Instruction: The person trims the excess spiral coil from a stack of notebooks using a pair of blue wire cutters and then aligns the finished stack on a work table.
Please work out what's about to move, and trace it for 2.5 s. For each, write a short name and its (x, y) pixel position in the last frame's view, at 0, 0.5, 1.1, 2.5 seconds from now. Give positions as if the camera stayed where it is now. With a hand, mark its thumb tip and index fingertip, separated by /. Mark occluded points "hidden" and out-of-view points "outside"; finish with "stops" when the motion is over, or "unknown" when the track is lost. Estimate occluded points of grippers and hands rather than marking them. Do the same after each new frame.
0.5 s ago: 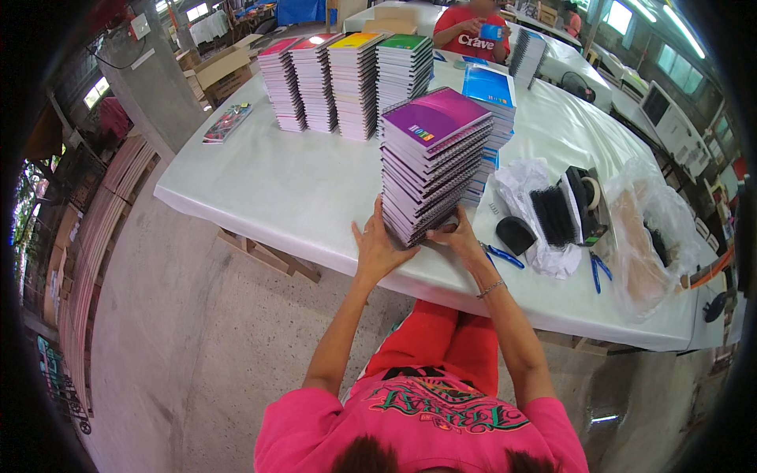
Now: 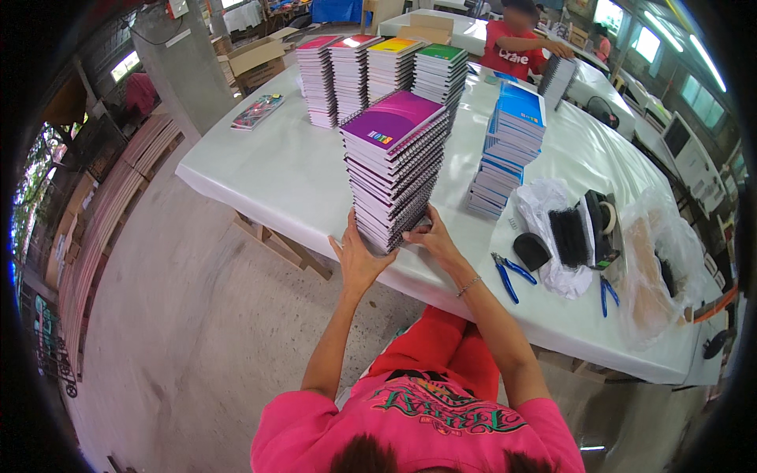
stack of purple spiral notebooks: (394, 171) (348, 158) (311, 134) (286, 112)
left hand: (398, 252)/(349, 209) (370, 230)/(317, 204) (337, 197)/(288, 178) (313, 167)/(273, 157)
right hand: (402, 234)/(420, 201) (369, 215)/(392, 189) (430, 253)/(426, 240) (432, 258)/(426, 257)

